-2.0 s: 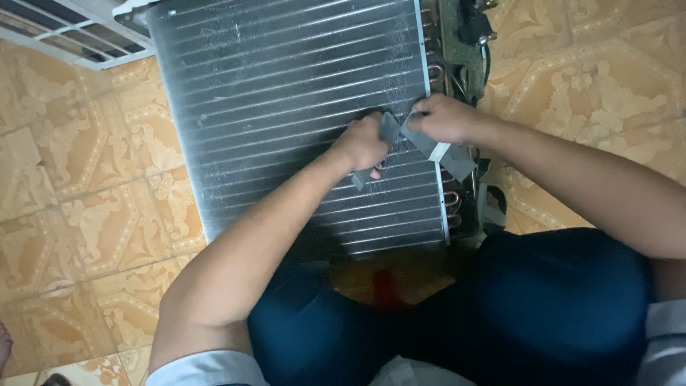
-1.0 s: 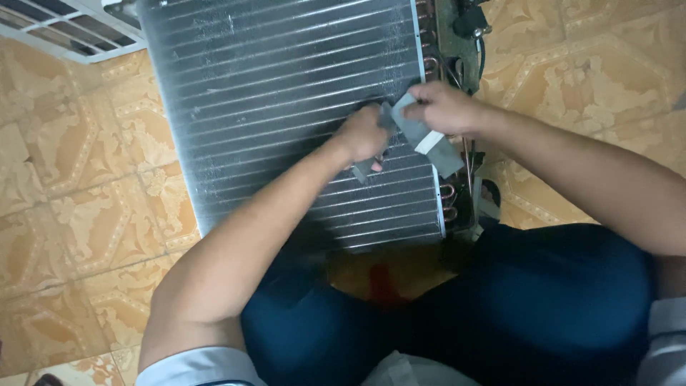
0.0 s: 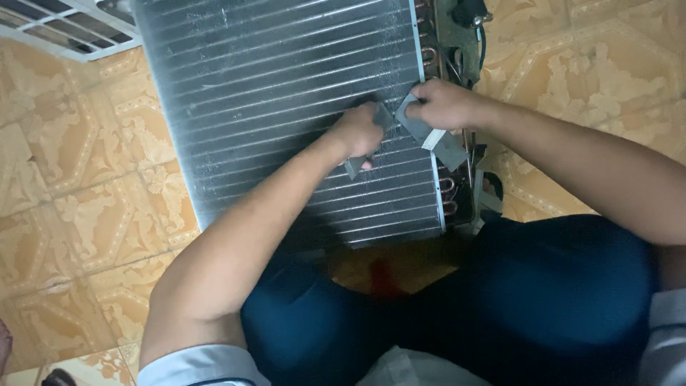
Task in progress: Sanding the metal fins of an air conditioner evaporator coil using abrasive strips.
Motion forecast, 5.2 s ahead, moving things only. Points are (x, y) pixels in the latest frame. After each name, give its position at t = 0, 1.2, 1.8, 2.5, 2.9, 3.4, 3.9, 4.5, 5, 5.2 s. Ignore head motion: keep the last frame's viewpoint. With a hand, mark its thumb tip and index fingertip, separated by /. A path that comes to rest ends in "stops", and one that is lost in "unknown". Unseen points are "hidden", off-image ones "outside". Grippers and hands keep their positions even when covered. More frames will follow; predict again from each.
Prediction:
gray flat abrasive strip: (371, 138) (375, 140) (356, 134) (373, 142) (374, 139) (376, 141) (352, 136) (361, 141) (366, 144) (367, 142)
left hand: (382, 136)/(384, 120) (387, 133)/(386, 122) (358, 125)/(370, 107) (381, 134)/(385, 117) (382, 135)/(384, 121) (383, 135)/(386, 123) (360, 130)/(364, 114) (371, 133)/(372, 116) (372, 134)/(378, 123) (374, 134)/(378, 125)

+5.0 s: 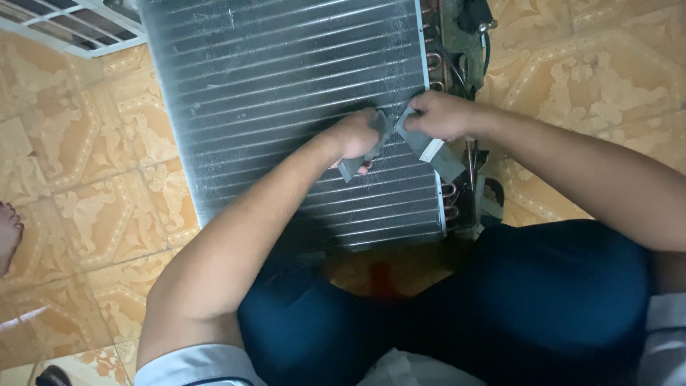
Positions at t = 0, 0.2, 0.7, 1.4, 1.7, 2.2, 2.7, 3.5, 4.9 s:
gray flat abrasive strip: (369, 145) (370, 143) (370, 142) (372, 145) (373, 147) (372, 140) (364, 136) (350, 144) (363, 150)
gray abrasive strip with white band: (430, 145) (427, 144) (425, 146) (425, 150) (422, 153) (428, 149) (423, 146) (416, 134) (419, 153)
left hand: (376, 136)/(381, 124) (377, 135)/(382, 126) (379, 137)/(384, 126) (379, 137)/(385, 130) (381, 139)/(386, 131) (379, 134)/(382, 116) (370, 130)/(370, 111) (360, 132)/(364, 114) (369, 138)/(372, 133)
right hand: (406, 125)/(411, 123) (406, 121)/(407, 117) (408, 126)/(411, 119) (407, 129)/(412, 132) (408, 129)/(413, 128) (408, 131)/(414, 132) (403, 121)/(407, 125) (406, 124)/(403, 118) (406, 145)/(410, 151)

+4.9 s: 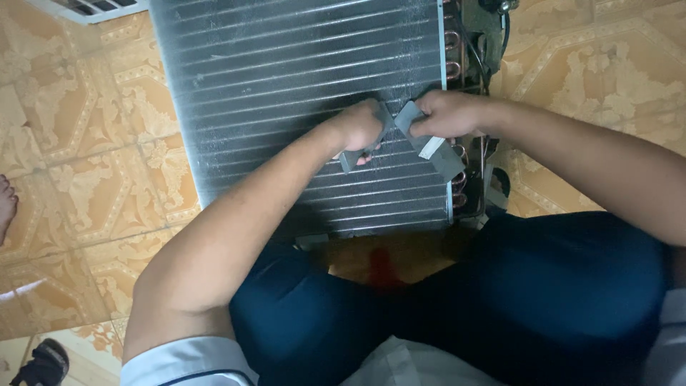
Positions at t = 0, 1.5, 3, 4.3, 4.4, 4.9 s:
gray flat abrasive strip: (370, 136) (359, 130) (371, 114) (363, 118) stops
gray abrasive strip with white band: (429, 142) (431, 128) (443, 103) (436, 117) (434, 117) (428, 122)
left hand: (377, 124)/(380, 119) (375, 122)/(374, 108) (371, 105)/(383, 82) (368, 112)/(373, 89) (369, 110)/(371, 86) (375, 113)/(374, 88)
right hand: (416, 133)/(419, 139) (414, 122)/(414, 115) (428, 91)/(422, 82) (418, 101)/(417, 104) (416, 101)/(414, 103) (408, 105)/(413, 109)

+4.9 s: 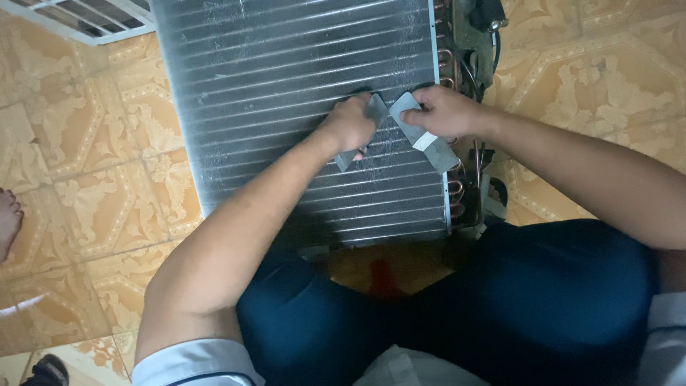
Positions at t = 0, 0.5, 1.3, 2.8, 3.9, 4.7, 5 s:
gray flat abrasive strip: (364, 131) (367, 131) (368, 130) (348, 134) (284, 138) outside (53, 139)
gray abrasive strip with white band: (423, 134) (423, 135) (419, 135) (428, 105) (430, 69) stops
left hand: (372, 126)/(372, 102) (370, 124)/(370, 102) (373, 125)/(373, 106) (353, 125)/(352, 109) (286, 151)/(288, 117) outside (61, 143)/(3, 106)
right hand: (404, 118)/(409, 122) (405, 116)/(413, 123) (402, 118)/(414, 127) (412, 106)/(420, 106) (421, 90)/(435, 49) stops

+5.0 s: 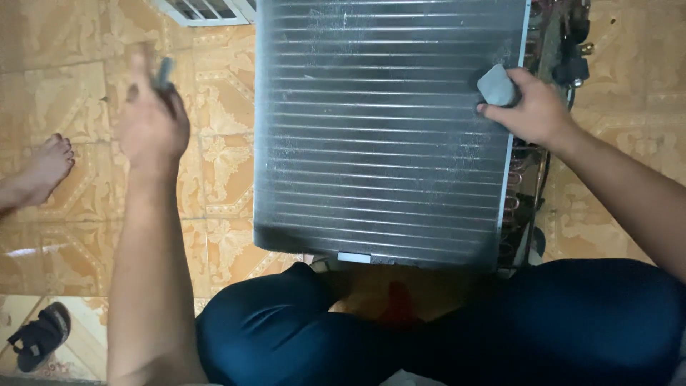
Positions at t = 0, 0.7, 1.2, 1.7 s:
gray flat abrasive strip: (161, 84) (257, 105) (283, 68) (382, 92)
gray abrasive strip with white band: (499, 91) (507, 100) (556, 96) (555, 98)
left hand: (165, 89)/(135, 46) (259, 108)/(251, 101) (282, 74)/(271, 67) (374, 103)/(374, 87)
right hand: (483, 111)/(505, 74) (489, 93)/(508, 77) (547, 86)/(562, 61) (561, 117)/(554, 100)

